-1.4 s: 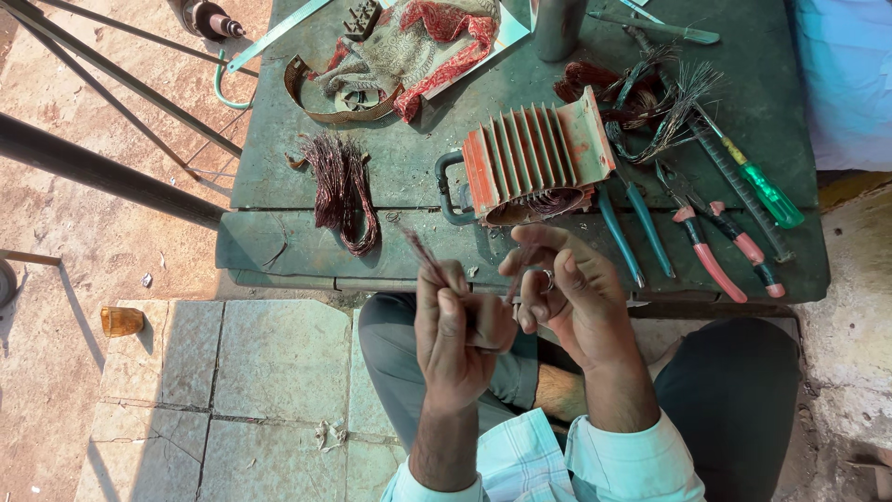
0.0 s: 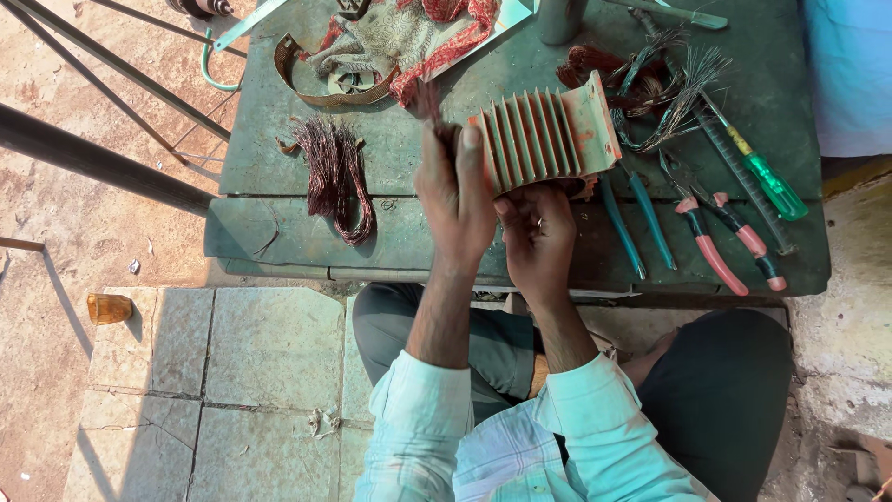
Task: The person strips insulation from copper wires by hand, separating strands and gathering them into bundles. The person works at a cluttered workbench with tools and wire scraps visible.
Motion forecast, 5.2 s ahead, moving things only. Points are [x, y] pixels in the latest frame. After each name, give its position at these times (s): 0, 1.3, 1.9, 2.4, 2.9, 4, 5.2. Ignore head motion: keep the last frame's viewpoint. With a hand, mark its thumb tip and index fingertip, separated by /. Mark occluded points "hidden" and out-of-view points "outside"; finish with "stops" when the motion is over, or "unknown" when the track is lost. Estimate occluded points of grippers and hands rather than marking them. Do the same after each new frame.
bunch of loose copper wire strands: [435, 125] [452, 107] [476, 224] [423, 234] [342, 275] [466, 115] [416, 244]
left hand: [464, 133]/[465, 149] [474, 106]/[475, 133] [479, 223]/[516, 224] [414, 240]/[445, 253] [340, 290]/[373, 278] [491, 125]/[484, 139] [406, 235]/[433, 244]
right hand: [501, 203]/[509, 197] [612, 287]/[600, 291] [531, 260]/[521, 241] [524, 247]/[526, 239] [498, 211]/[509, 200] [532, 223]/[522, 226] [525, 260]/[530, 245]

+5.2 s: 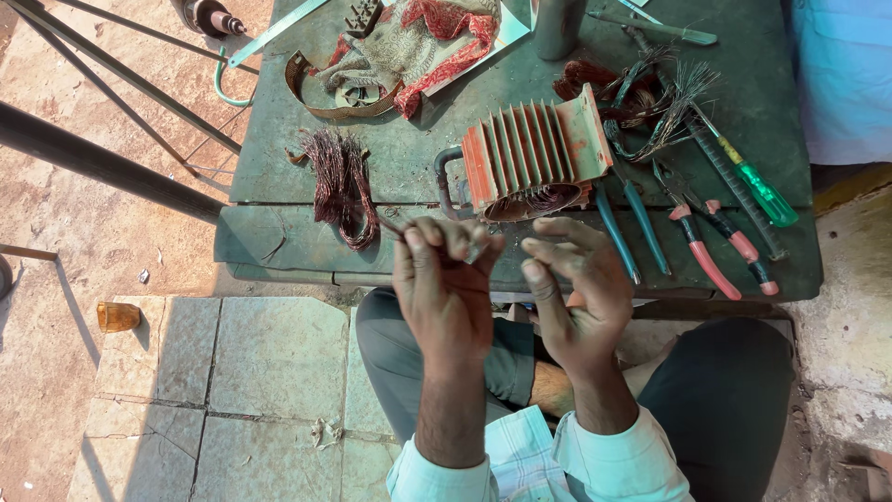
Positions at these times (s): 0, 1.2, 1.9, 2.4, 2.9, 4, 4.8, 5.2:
bunch of loose copper wire strands: [422, 244] [460, 109] [447, 229] [436, 272] [511, 269] [461, 277] [556, 296] [484, 277]
left hand: [412, 236]/[439, 245] [478, 114]/[488, 120] [447, 225]/[473, 232] [446, 280]/[472, 283] [518, 287]/[545, 278] [464, 288]/[485, 300] [553, 314]/[580, 324] [503, 284]/[496, 303]
right hand: [527, 260]/[531, 246] [587, 274]/[579, 283] [621, 274]/[653, 205] [694, 316]/[686, 266] [579, 290]/[546, 269] [584, 300]/[565, 233] [653, 257]/[656, 234] [707, 256]/[712, 208]

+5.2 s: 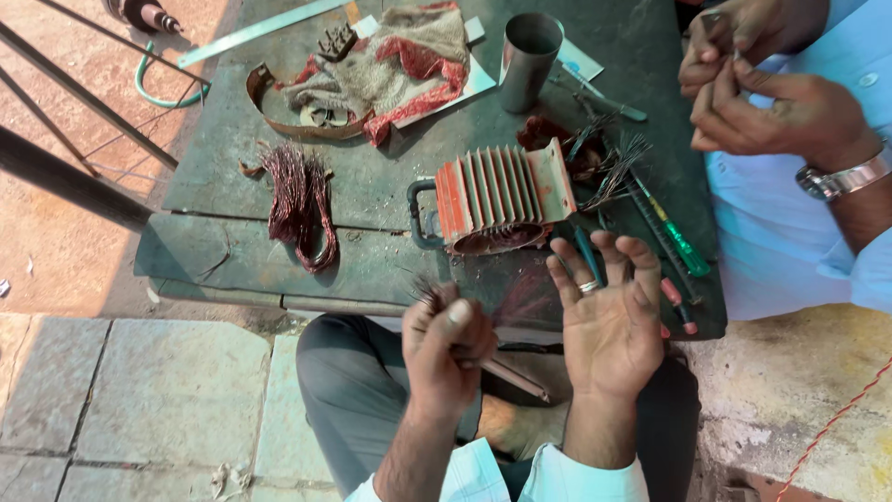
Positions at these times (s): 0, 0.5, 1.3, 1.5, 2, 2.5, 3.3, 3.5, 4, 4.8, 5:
bunch of loose copper wire strands: [439, 303] [456, 154] [456, 141] [452, 140] [402, 188] [409, 287] [438, 286] [412, 280] [360, 281] [397, 273] [392, 272]
left hand: [457, 309]/[447, 328] [484, 163]/[458, 176] [487, 152]/[465, 162] [483, 152]/[461, 164] [438, 205]/[419, 228] [437, 300]/[432, 314] [429, 292]/[452, 303] [409, 288]/[429, 306] [343, 287]/[370, 299] [406, 278]/[429, 276] [402, 279]/[424, 266]
right hand: [624, 292]/[625, 255] [450, 274]/[457, 257] [515, 285]/[509, 304] [564, 298]/[546, 311] [638, 316]/[615, 315] [878, 439]/[813, 447] [481, 328]/[488, 309] [494, 321]/[497, 306] [624, 296]/[656, 268] [528, 311]/[532, 296] [527, 310]/[529, 294]

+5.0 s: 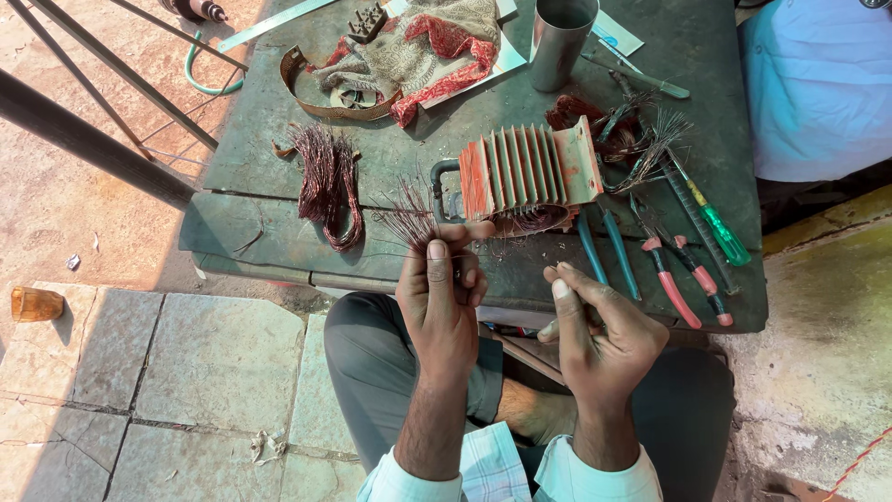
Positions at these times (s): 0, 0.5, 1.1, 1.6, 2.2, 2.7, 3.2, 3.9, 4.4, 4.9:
bunch of loose copper wire strands: [425, 240] [455, 245] [431, 255] [458, 279] [475, 279] [592, 285] [598, 305] [405, 276] [394, 281] [435, 253]
left hand: [435, 247]/[458, 235] [468, 250]/[489, 234] [437, 266]/[462, 273] [457, 289]/[479, 308] [469, 288]/[485, 307] [568, 301]/[593, 324] [541, 321]/[576, 343] [373, 279]/[397, 319] [366, 280]/[393, 319] [410, 264]/[429, 306]
right hand: [562, 282]/[565, 266] [588, 273]/[592, 254] [536, 333]/[523, 316] [574, 311]/[564, 294] [653, 259]/[659, 251] [633, 263]/[602, 258] [635, 279]/[617, 285] [475, 272]/[514, 236] [484, 269]/[518, 243] [526, 238]/[524, 243]

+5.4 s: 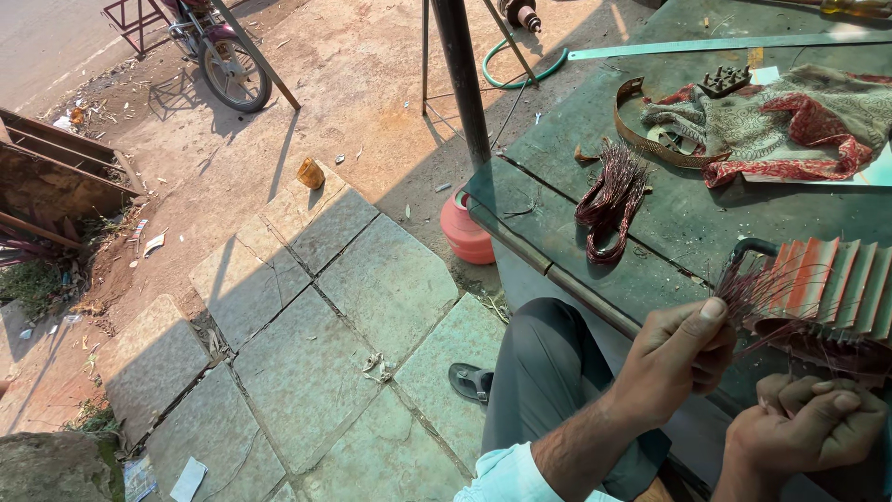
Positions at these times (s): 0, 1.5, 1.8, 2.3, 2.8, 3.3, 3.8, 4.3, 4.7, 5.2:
bunch of loose copper wire strands: [732, 300] [773, 372] [735, 343] [758, 382] [849, 436] [738, 385] [627, 309] [664, 311] [776, 271] [817, 307]
orange finned motor housing: [843, 300] [843, 300] [843, 300] [843, 300] [843, 300] [843, 300] [843, 300] [841, 344] outside outside
left hand: [707, 305]/[697, 350] [780, 396]/[813, 419] [740, 364]/[748, 396] [749, 382]/[759, 423] [825, 451]/[809, 496] [704, 371]/[682, 412] [594, 296]/[626, 344] [635, 298]/[658, 344] [882, 317]/[818, 300] [815, 315]/[817, 338]
right hand: [856, 386]/[814, 398] outside/[868, 477] [843, 480]/[815, 436] [839, 449]/[844, 429] outside outside [771, 344]/[776, 341] [853, 440]/[825, 447] [818, 419]/[797, 428] outside

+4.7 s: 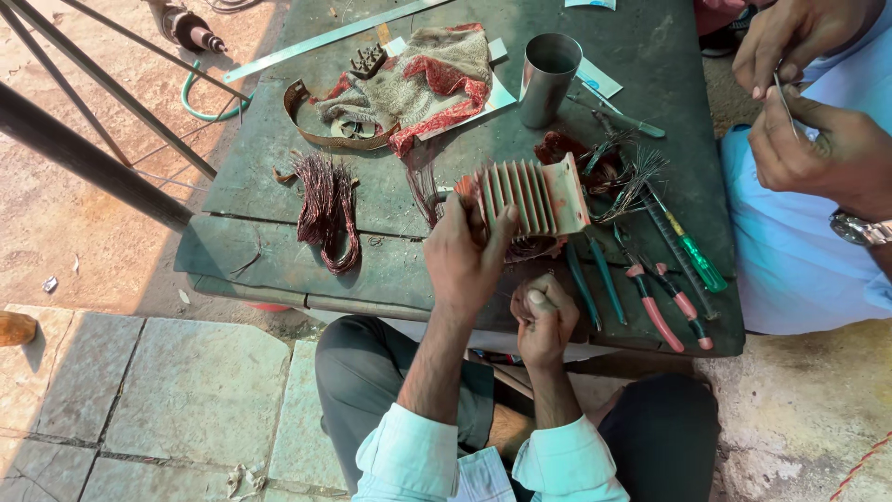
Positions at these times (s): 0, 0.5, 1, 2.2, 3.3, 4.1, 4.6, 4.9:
bunch of loose copper wire strands: [446, 212] [466, 230] [480, 257] [554, 328] [494, 281] [462, 269] [456, 265] [447, 263]
left hand: [515, 210]/[480, 218] [468, 237]/[479, 252] [478, 263]/[515, 252] [557, 344]/[530, 362] [495, 287]/[511, 310] [461, 276]/[488, 287] [439, 273]/[475, 294] [436, 271]/[463, 299]
right hand: [540, 294]/[534, 307] [627, 350]/[619, 326] [517, 344]/[519, 333] [639, 310]/[639, 302] [719, 393]/[711, 365] [558, 406]/[552, 420] [537, 465]/[531, 471] [530, 488]/[534, 490]

